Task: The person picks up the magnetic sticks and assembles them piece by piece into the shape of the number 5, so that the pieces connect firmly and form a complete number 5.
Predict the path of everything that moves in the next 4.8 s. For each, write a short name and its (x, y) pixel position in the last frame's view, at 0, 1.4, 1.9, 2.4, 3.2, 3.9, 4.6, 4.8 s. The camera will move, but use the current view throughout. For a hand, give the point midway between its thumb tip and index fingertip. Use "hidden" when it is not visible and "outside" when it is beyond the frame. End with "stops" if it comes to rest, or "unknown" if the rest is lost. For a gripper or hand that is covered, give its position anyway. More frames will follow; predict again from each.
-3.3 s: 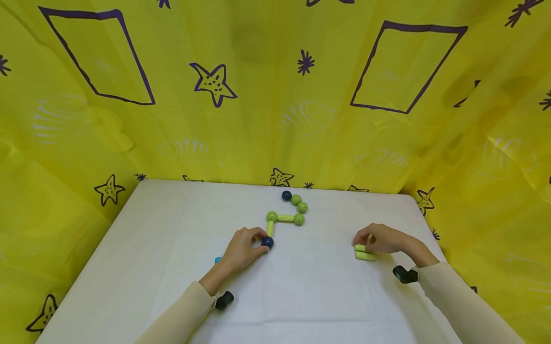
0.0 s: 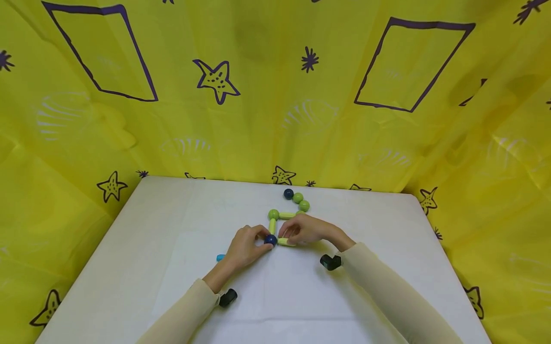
right hand: (288, 242) (293, 233) (306, 222) (316, 211) (308, 204) (309, 207) (313, 208) (315, 210)

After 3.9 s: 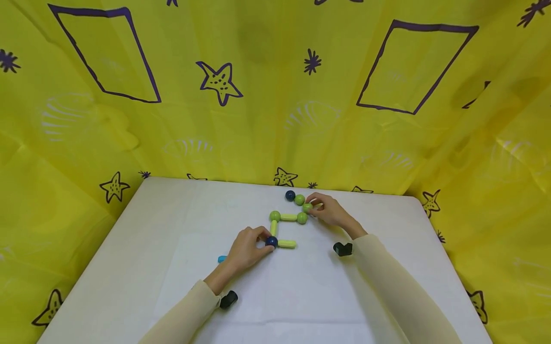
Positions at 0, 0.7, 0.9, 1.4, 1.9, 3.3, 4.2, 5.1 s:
light green magnetic stick: (287, 244) (287, 244) (287, 244) (287, 244) (287, 244) (287, 236) stops
green magnetic ball: (307, 207) (312, 208) (314, 211) (320, 218) (321, 229) (304, 235) stops
left hand: (277, 243) (277, 244) (277, 243) (276, 244) (277, 244) (277, 236) (279, 233) (280, 232)
right hand: (311, 208) (314, 210) (317, 211) (324, 219) (324, 230) (308, 237) stops

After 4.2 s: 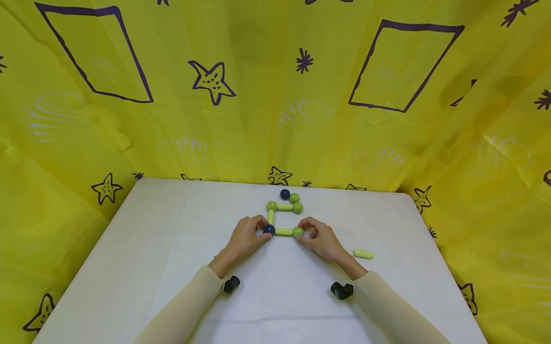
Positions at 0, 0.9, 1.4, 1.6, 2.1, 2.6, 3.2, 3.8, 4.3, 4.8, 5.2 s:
light green magnetic stick: (363, 254) (363, 254) (363, 254) (363, 254) (363, 254) (363, 254) (363, 254) (361, 254) (361, 253) (358, 247) (355, 238)
right hand: (302, 233) (302, 232) (302, 233) (305, 232) (325, 234) (348, 240) (356, 248) (361, 255) (363, 255) (359, 246) (357, 238)

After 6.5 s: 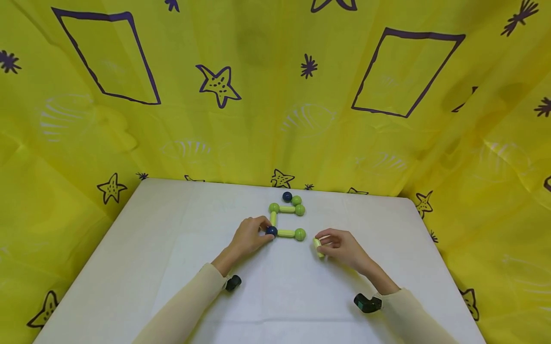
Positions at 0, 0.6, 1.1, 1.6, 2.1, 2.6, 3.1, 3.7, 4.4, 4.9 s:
light green magnetic stick: (319, 248) (304, 250) stops
right hand: (320, 245) (306, 248) (305, 247) (304, 245) (303, 246) (303, 247) (303, 247) (311, 238) (308, 213) (305, 203)

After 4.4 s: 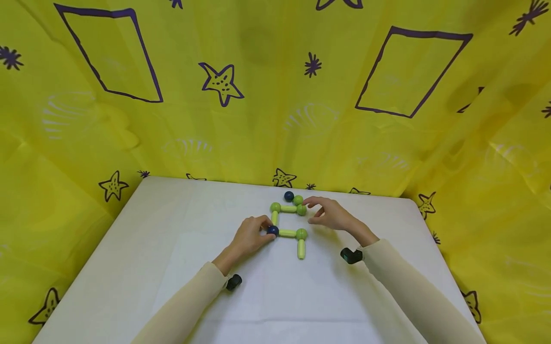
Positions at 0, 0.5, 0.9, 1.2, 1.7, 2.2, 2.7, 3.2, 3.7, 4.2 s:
green magnetic ball: (298, 200) (298, 200) (298, 200) (298, 200) (299, 199) (299, 199) (307, 196) (311, 203) (312, 222) (313, 241)
right hand: (310, 213) (307, 203) (304, 198) (302, 199) (302, 199) (303, 198) (309, 196) (314, 205) (316, 223) (316, 243)

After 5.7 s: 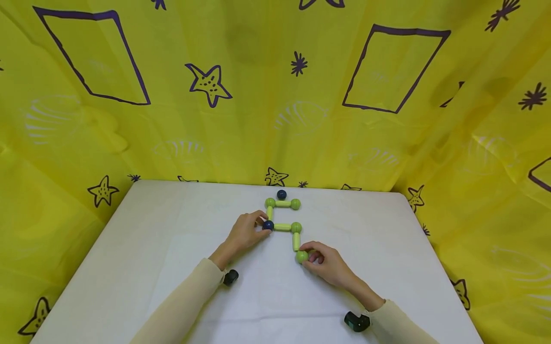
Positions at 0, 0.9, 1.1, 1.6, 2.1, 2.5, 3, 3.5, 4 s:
left hand: (273, 226) (292, 234) (295, 238) (301, 245) stops

